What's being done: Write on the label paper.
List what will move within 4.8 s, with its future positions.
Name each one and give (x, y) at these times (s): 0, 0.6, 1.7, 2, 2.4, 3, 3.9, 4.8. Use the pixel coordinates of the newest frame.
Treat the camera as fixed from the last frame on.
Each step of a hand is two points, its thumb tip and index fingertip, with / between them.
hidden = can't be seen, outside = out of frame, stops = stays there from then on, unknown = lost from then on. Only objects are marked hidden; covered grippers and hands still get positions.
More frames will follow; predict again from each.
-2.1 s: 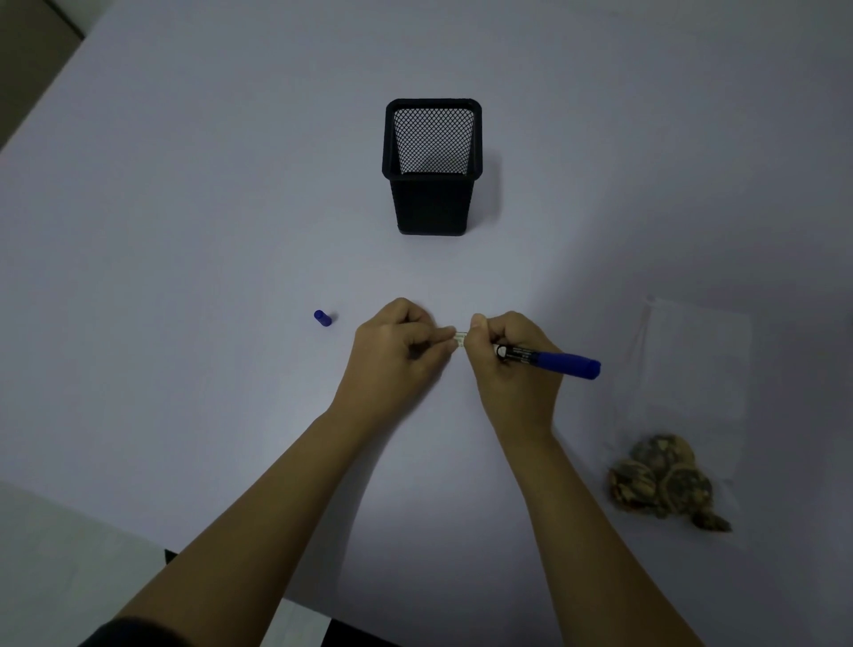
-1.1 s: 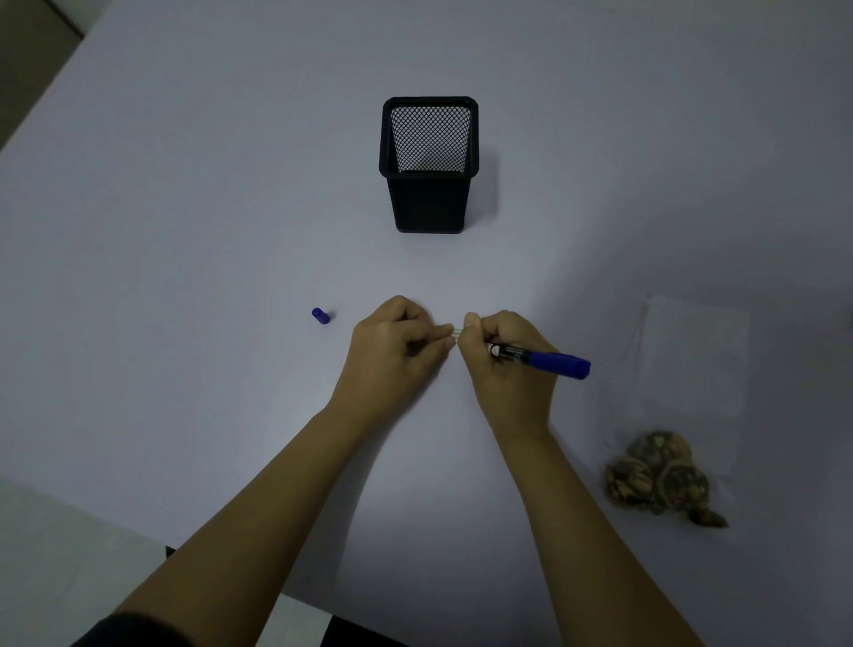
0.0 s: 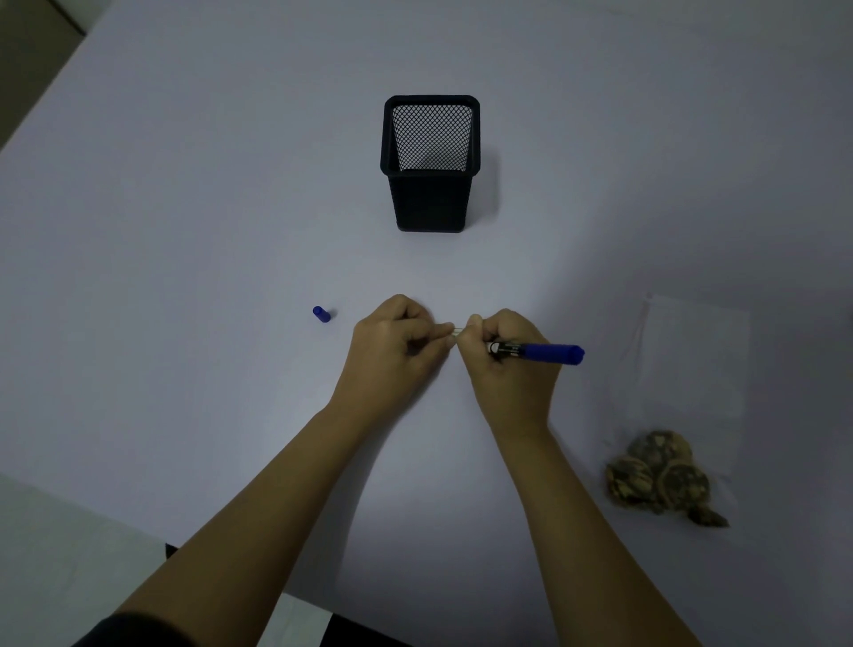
blue marker pen: (520, 351) (525, 360) (596, 321) (617, 318) (574, 291) (524, 260) (502, 172) (446, 139)
small blue marker cap: (321, 313) (321, 313) (321, 313) (321, 313) (346, 299) (400, 269) (406, 193) hidden
left hand: (452, 331)/(449, 318) (453, 331)/(449, 317) (447, 333)/(449, 327) (385, 315)/(386, 291) (342, 310)/(354, 299) (373, 254)/(393, 250) (372, 159)/(395, 178) (377, 244)/(377, 231)
right hand: (476, 317)/(484, 353) (479, 313)/(481, 343) (545, 279)/(529, 308) (563, 291)/(553, 302) (524, 271)/(533, 279) (472, 250)/(482, 247) (563, 134)/(567, 132) (531, 215)/(531, 182)

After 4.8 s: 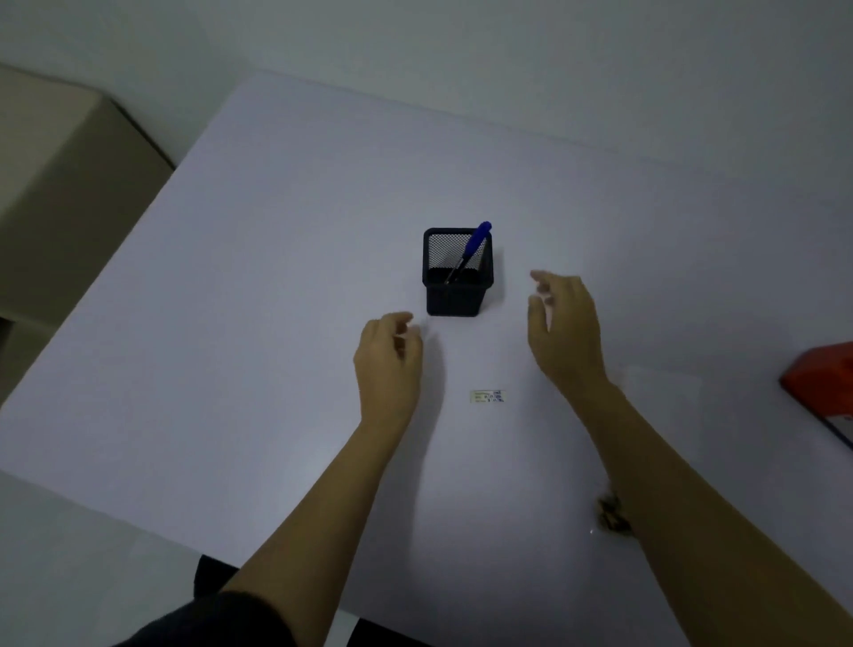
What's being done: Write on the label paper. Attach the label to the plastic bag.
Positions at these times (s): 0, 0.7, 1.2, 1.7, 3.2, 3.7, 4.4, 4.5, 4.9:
small white written label: (486, 395) (493, 397) (530, 366) (540, 389) (530, 398) (522, 422) (446, 361) (434, 366) (484, 378)
white label backing strip: hidden hidden hidden hidden hidden (558, 446) (498, 375) (467, 384) (460, 392)
left hand: (420, 335)/(418, 323) (480, 398)/(481, 397) (504, 376)/(504, 343) (503, 376)/(519, 363) (494, 387)/(509, 384) (505, 398)/(512, 399) (421, 368)/(426, 366) (411, 376)/(415, 370) (464, 381)/(466, 374)
right hand: (532, 312)/(531, 287) (504, 399)/(505, 395) (551, 363)/(548, 354) (564, 385)/(564, 378) (547, 396)/(542, 384) (542, 400)/(519, 396) (507, 383)/(511, 376) (480, 387)/(484, 385) (512, 387)/(519, 379)

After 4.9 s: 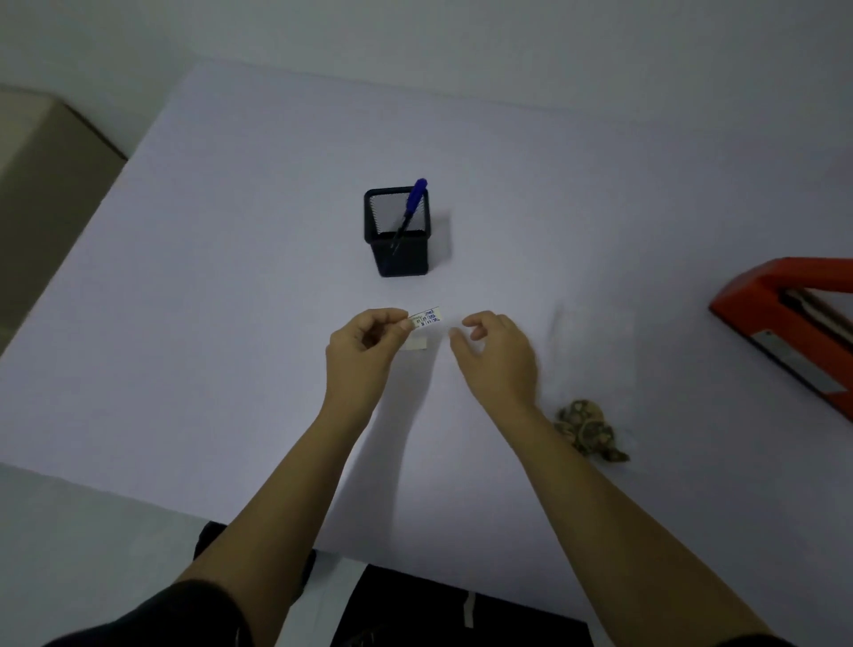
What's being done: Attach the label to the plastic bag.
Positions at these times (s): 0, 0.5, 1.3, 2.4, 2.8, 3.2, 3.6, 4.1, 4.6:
small white written label: (425, 319) (616, 352) (596, 358) stops
left hand: (406, 323)/(407, 316) (593, 347)/(599, 345) (580, 352)/(581, 350) (572, 359)/(565, 350) (580, 369)/(575, 349) (579, 368)/(575, 347) (577, 365)/(566, 338) (575, 366)/(574, 343) (565, 354)/(561, 328)
right hand: (457, 329)/(465, 323) (635, 368)/(636, 350) (617, 372)/(606, 355) (615, 376)/(605, 361) (616, 380)/(600, 355) (616, 381)/(598, 354) (617, 379)/(605, 349) (615, 381)/(600, 354) (626, 370)/(634, 334)

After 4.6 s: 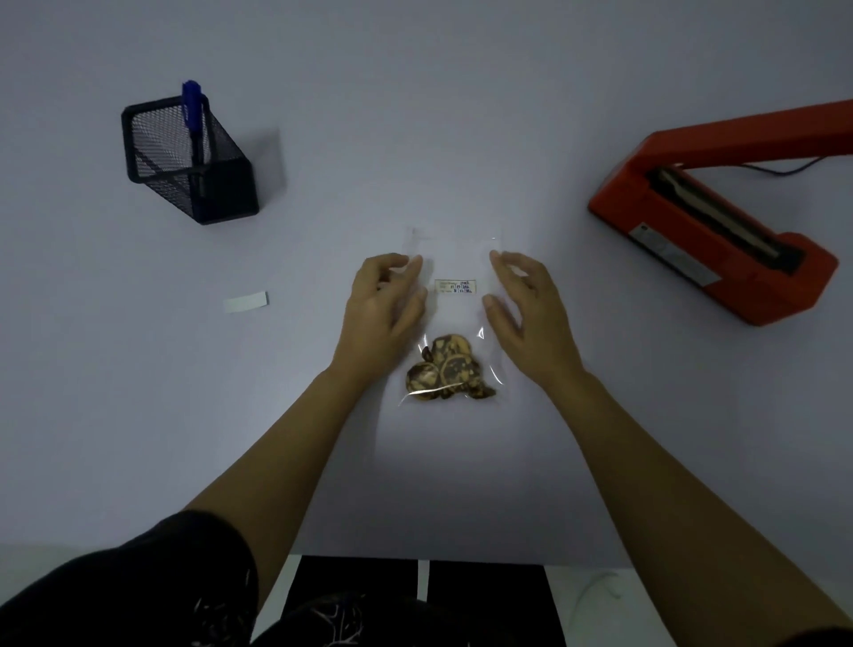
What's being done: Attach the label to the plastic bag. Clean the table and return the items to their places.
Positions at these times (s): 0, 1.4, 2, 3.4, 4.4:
blue marker pen: (196, 139) (196, 139) (196, 139) outside outside
small white written label: (456, 285) (451, 14) stops
clear plastic bag of dried slices: (453, 323) (445, 65) (440, 42) (443, 53) (443, 53)
black mesh pen holder: (191, 161) (191, 161) (191, 161) outside outside
left hand: (418, 287)/(416, 257) (397, 47)/(393, 27) (359, 1)/outside outside (261, 288)/(265, 258)
right hand: (488, 294)/(497, 251) (437, 90)/(492, 55) (424, 75)/(455, 46) (377, 170)/(393, 131) (377, 175)/(393, 139)

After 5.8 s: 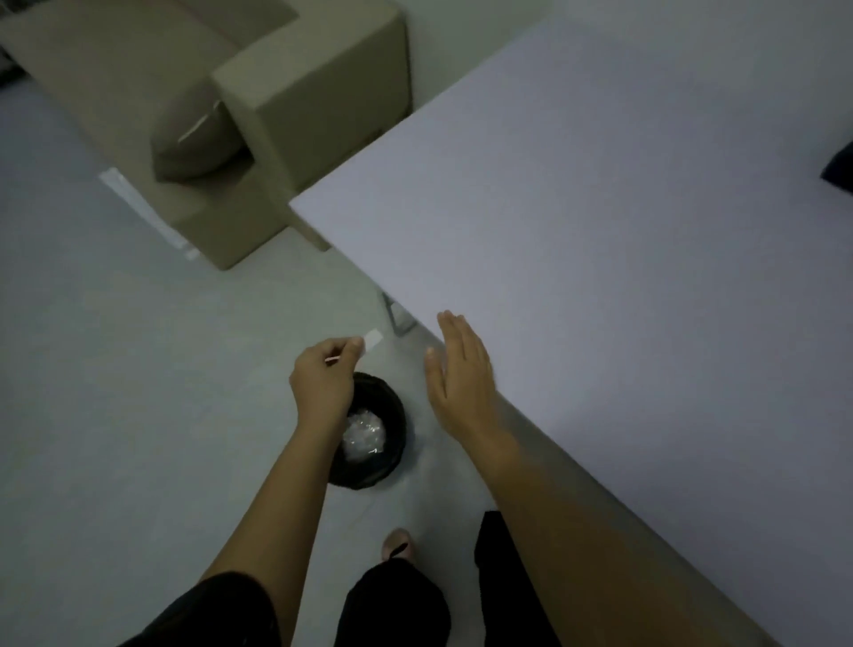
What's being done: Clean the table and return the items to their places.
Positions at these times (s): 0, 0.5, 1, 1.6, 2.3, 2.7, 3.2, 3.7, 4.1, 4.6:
white label backing strip: (369, 341) (334, 431) (355, 435) hidden hidden hidden hidden hidden hidden hidden
left hand: (356, 335)/(362, 341) (331, 437)/(334, 438) (350, 437)/(354, 446) (300, 415)/(312, 427) outside outside outside outside outside outside
right hand: (430, 348)/(440, 315) (393, 417)/(405, 396) (403, 425)/(409, 411) (357, 404)/(373, 381) outside outside outside outside outside outside

